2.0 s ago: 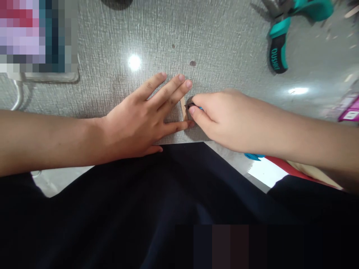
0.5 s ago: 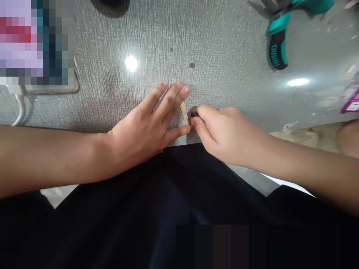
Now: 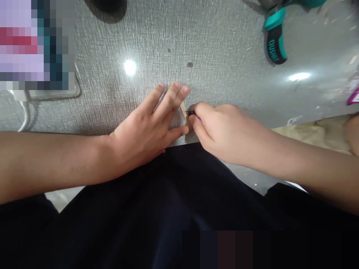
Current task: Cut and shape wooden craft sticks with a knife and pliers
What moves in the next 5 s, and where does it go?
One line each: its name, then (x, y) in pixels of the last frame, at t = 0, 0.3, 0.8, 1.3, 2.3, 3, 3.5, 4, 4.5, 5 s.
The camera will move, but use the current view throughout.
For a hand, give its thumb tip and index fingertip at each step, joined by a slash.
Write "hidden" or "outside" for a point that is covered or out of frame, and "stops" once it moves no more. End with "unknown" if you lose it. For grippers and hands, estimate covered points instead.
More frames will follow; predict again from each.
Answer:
left hand: (167, 139)/(189, 119) (168, 142)/(191, 119) (167, 141)/(189, 120) (169, 139)/(197, 113) (173, 137)/(193, 110) (170, 137)/(204, 113) (173, 139)/(198, 112) (173, 138)/(195, 111) (175, 131)/(186, 109) (168, 139)/(202, 112)
right hand: (192, 117)/(192, 125) (191, 117)/(192, 124) (193, 119)/(192, 124) (190, 120)/(192, 123) (202, 129)/(192, 124) (196, 123)/(193, 126) (197, 124)/(193, 125) (197, 124)/(193, 124) (199, 128)/(191, 124) (196, 122)/(192, 124)

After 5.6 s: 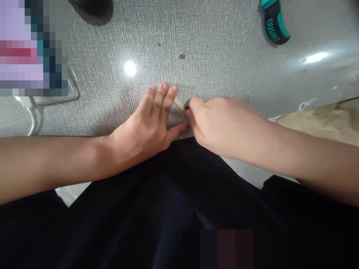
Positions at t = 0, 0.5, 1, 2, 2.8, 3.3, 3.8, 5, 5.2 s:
wooden craft stick: (179, 104) (179, 103) (177, 104) (179, 101) (177, 99) (177, 99) (177, 99) (180, 73) (174, 85)
blue and black utility knife: (216, 124) (217, 123) (217, 124) (222, 107) (209, 119) (210, 120) (212, 131) (219, 101) (235, 95)
left hand: (171, 135)/(197, 104) (173, 131)/(190, 106) (164, 133)/(197, 110) (166, 130)/(175, 103) (164, 132)/(170, 119) (163, 131)/(168, 121) (162, 127)/(162, 125) (166, 67)/(155, 91) (160, 69)/(154, 88)
right hand: (196, 117)/(193, 118) (198, 118)/(192, 118) (192, 113)/(191, 117) (201, 105)/(192, 93) (184, 112)/(186, 115) (185, 111)/(186, 115) (185, 112)/(186, 117) (194, 99)/(195, 98) (211, 91)/(202, 90)

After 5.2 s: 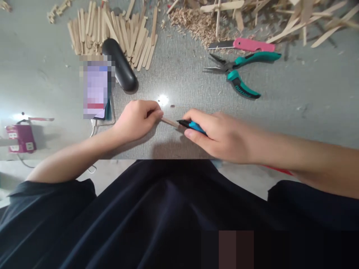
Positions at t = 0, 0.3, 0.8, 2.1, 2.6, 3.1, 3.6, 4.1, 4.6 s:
wooden craft stick: (168, 121) (172, 123) (174, 123) (178, 123) stops
blue and black utility knife: (203, 132) (207, 125) (206, 133) (215, 139) (209, 120) (208, 119) (208, 119) (211, 133) (207, 140)
left hand: (159, 113)/(155, 122) (169, 118)/(156, 109) (166, 164)/(186, 129) (172, 161)/(180, 137) (175, 159)/(182, 134) (176, 156)/(185, 132) (173, 158)/(187, 130) stops
right hand: (184, 128)/(183, 126) (187, 126)/(190, 127) (185, 126)/(194, 131) (193, 140)/(195, 143) (180, 130)/(182, 106) (178, 130)/(185, 117) (176, 127)/(188, 117) (188, 127)/(193, 131) (187, 129)/(187, 135)

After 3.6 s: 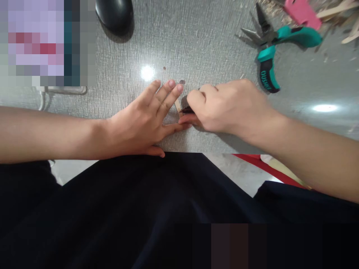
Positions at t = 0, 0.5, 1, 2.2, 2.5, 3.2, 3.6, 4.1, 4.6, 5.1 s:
wooden craft stick: (178, 105) (179, 109) (180, 108) (180, 108) (180, 108) (180, 108) (180, 108) (176, 97) (177, 51) (181, 58)
blue and black utility knife: (217, 107) (218, 126) (216, 134) (233, 132) (228, 134) (216, 138) (221, 142) (219, 135) (198, 118) (206, 120)
left hand: (166, 149)/(189, 118) (170, 150)/(189, 119) (167, 150)/(190, 118) (164, 151)/(189, 121) (168, 150)/(188, 121) (170, 150)/(187, 121) (167, 150)/(188, 122) (169, 145)/(184, 122) (176, 91)/(175, 92) (169, 93)/(171, 104)
right hand: (176, 112)/(189, 100) (193, 115)/(194, 120) (191, 116)/(190, 125) (183, 114)/(198, 127) (180, 116)/(198, 130) (190, 115)/(197, 131) (191, 121)/(198, 131) (186, 108)/(192, 123) (173, 90)/(183, 102) (169, 89)/(178, 107)

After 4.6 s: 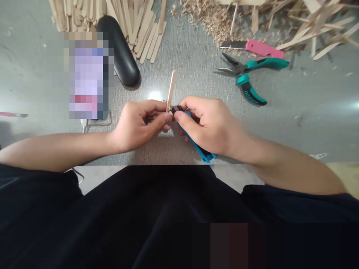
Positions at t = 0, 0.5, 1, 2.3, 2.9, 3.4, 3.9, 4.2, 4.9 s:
wooden craft stick: (171, 93) (174, 97) (173, 96) (174, 106) (176, 100) (174, 98) (175, 100) (176, 100) (173, 109)
blue and black utility knife: (194, 134) (199, 136) (195, 133) (195, 143) (195, 139) (201, 129) (199, 124) (197, 125) (204, 108)
left hand: (174, 117)/(174, 117) (170, 119)/(172, 126) (173, 119)/(170, 122) (166, 121)/(163, 128) (183, 119)/(165, 124) (181, 117)/(167, 119) (176, 121)/(167, 122) (172, 119)/(168, 121) (163, 116)/(165, 117)
right hand: (172, 116)/(180, 124) (168, 117)/(177, 128) (173, 112)/(180, 124) (170, 120)/(178, 133) (172, 117)/(177, 129) (172, 102)/(179, 118) (175, 97)/(181, 111) (174, 102)/(182, 114) (188, 112)/(183, 97)

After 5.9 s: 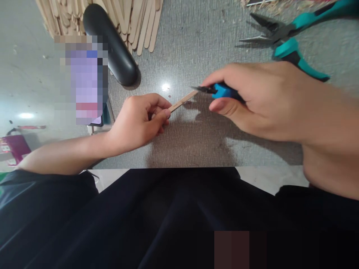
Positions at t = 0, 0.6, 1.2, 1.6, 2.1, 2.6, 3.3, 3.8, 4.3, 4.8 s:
blue and black utility knife: (232, 95) (234, 101) (235, 99) (235, 99) (236, 98) (237, 100) (231, 107) (228, 107) (232, 105) (233, 105)
left hand: (168, 114)/(171, 116) (173, 112)/(167, 122) (173, 113)/(165, 121) (171, 115)/(165, 121) (171, 114)/(166, 121) (167, 115)/(163, 122) (170, 112)/(163, 120) (168, 114)/(167, 119) (170, 114)/(169, 122) (171, 116)/(169, 123)
right hand: (198, 107)/(200, 101) (178, 117)/(210, 113) (181, 120)/(213, 108) (178, 118)/(203, 107) (177, 119)/(202, 108) (179, 116)/(194, 105) (176, 114)/(183, 89) (179, 110)/(200, 101) (181, 115)/(200, 106) (181, 115)/(201, 107)

